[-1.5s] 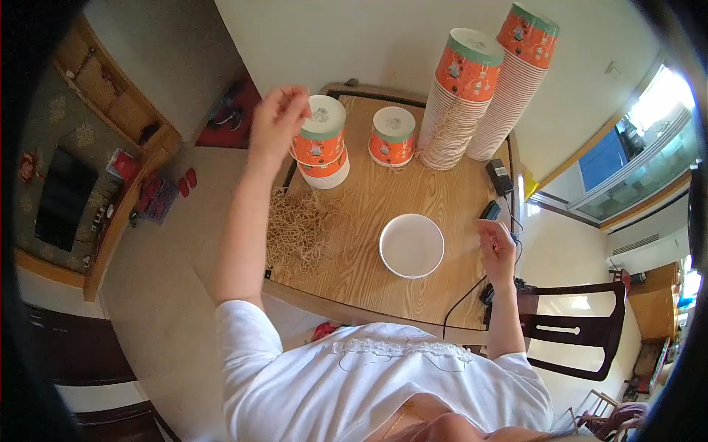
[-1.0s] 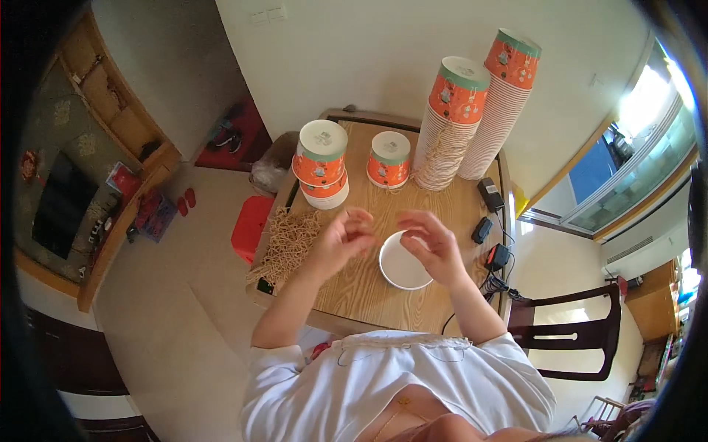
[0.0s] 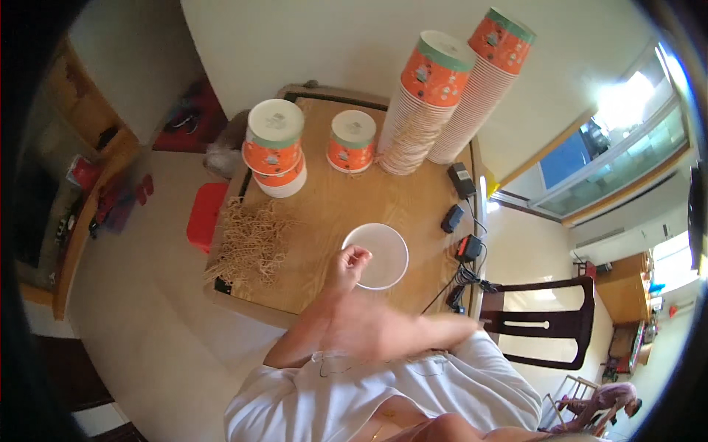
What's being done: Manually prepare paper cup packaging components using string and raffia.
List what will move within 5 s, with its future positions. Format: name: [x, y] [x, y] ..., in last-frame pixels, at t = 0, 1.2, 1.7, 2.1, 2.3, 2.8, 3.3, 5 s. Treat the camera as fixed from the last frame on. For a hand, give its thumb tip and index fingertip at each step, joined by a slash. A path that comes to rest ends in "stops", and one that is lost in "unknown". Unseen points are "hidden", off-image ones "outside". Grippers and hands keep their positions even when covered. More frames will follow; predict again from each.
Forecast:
orange paper cup with white interior: [376, 256] [376, 256] [372, 255] [373, 255] [373, 254] [372, 255] [372, 256] [366, 268]
tan twine string: [363, 263] [402, 257] [404, 259] [404, 258] [405, 257] [406, 255] [401, 256] [391, 244]
left hand: [368, 257]/[367, 257] [395, 254]/[396, 254] [397, 257]/[395, 257] [399, 257]/[397, 257] [400, 258]/[397, 257] [397, 255]/[396, 255] [399, 255]/[398, 254] [384, 237]/[382, 235]
right hand: [339, 353]/[320, 345] [407, 255]/[408, 255] [411, 262]/[411, 256] [410, 263]/[409, 256] [410, 261]/[408, 257] [415, 258]/[415, 250] [408, 258]/[406, 256] [406, 250]/[408, 248]

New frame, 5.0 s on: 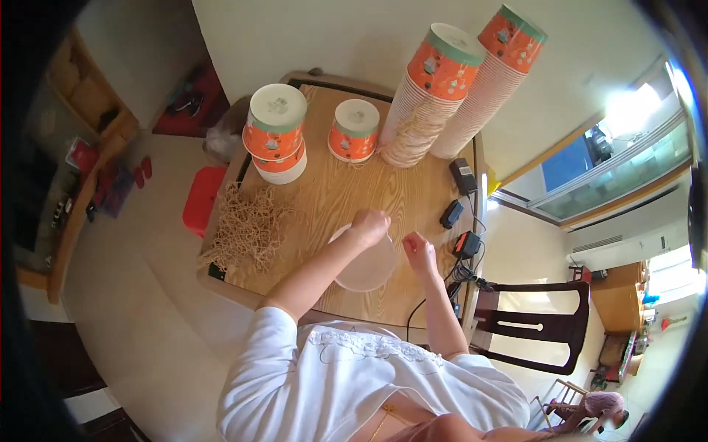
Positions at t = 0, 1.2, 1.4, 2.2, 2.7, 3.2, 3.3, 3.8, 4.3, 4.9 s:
orange paper cup with white interior: [364, 259] [393, 298] stops
tan twine string: [391, 235] [383, 260] [385, 255] [384, 252] [385, 257] [386, 260] [386, 258] stops
left hand: [385, 228]/[383, 226] [382, 265]/[380, 248] [386, 256]/[385, 254] [384, 257]/[383, 257] [376, 267]/[373, 262] [384, 265]/[383, 262] [386, 262]/[384, 261] [377, 252]/[380, 256] stops
right hand: [406, 243]/[407, 242] [388, 249]/[388, 249] [390, 246]/[389, 247] [390, 250]/[389, 249] [394, 248]/[397, 250] [390, 259]/[391, 260] [391, 257]/[391, 258] [388, 258]/[391, 256] [387, 259]/[386, 255] [387, 253]/[388, 256]

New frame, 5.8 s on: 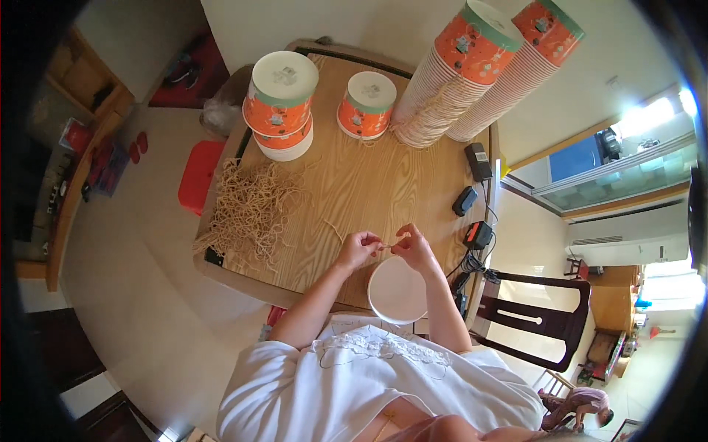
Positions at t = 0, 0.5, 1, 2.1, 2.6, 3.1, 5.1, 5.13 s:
right hand: [394, 248]/[399, 237] [393, 246]/[398, 237] [394, 246]/[396, 246] [391, 243]/[393, 244] [392, 243]/[394, 245] [394, 240]/[394, 243] [399, 257]/[400, 261] [399, 256]/[400, 261]

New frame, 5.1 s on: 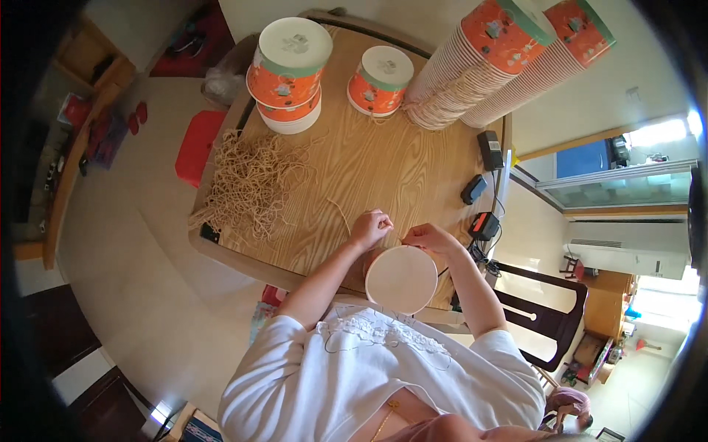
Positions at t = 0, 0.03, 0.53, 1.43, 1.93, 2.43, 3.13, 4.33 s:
orange paper cup with white interior: [402, 281] [401, 281] [399, 277] [410, 238] [375, 237] [365, 242] [368, 252] [364, 248]
tan twine string: [395, 234] [395, 234] [404, 235] [363, 212] [381, 224] [366, 235] [376, 242] [393, 229]
left hand: [391, 228]/[387, 226] [391, 229]/[387, 227] [400, 236]/[402, 232] [347, 214]/[348, 211] [359, 208]/[373, 180] [367, 223]/[370, 225] [374, 241]/[364, 249] [383, 234]/[383, 232]
right hand: [403, 242]/[404, 247] [404, 241]/[404, 246] [412, 236]/[409, 236] [444, 226]/[444, 216] [415, 265]/[414, 258] [390, 223]/[396, 216] [386, 240]/[384, 239] [396, 227]/[398, 235]

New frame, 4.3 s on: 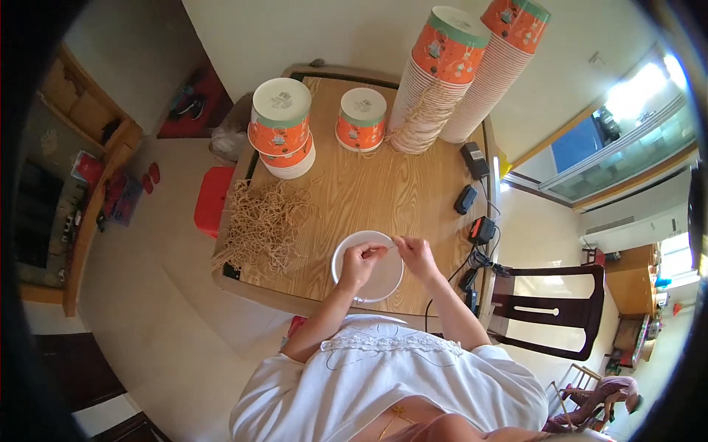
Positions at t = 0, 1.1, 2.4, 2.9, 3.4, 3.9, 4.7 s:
orange paper cup with white interior: [367, 266] [358, 269] [359, 269] [358, 269] [358, 270] [359, 265] [408, 282]
tan twine string: [391, 245] [377, 247] [375, 245] [377, 243] [375, 239] [379, 233] [388, 247]
left hand: [382, 250]/[381, 250] [370, 248]/[368, 247] [372, 250]/[372, 251] [369, 248]/[365, 248] [372, 245]/[369, 248] [369, 243]/[368, 232] [386, 244]/[387, 247]
right hand: [393, 243]/[397, 250] [392, 236]/[391, 238] [381, 250]/[377, 242] [389, 232]/[388, 234] [383, 241]/[378, 238] [386, 236]/[386, 235] [387, 235]/[387, 235]

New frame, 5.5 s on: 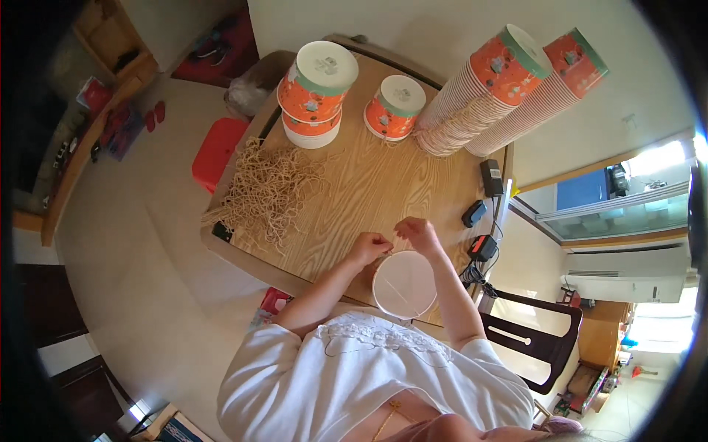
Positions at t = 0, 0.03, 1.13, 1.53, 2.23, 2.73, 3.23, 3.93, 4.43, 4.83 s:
tan twine string: [400, 292] [400, 292] [393, 250] [393, 248] [392, 247] [392, 247] [388, 247] [386, 250] stops
right hand: [397, 230]/[395, 232] [399, 227]/[396, 229] [395, 244]/[397, 243] [396, 245]/[398, 244] [398, 247]/[399, 244] [396, 246]/[398, 246] [392, 249]/[395, 241] [394, 250]/[395, 241] [395, 250]/[395, 243] [390, 252]/[392, 250]

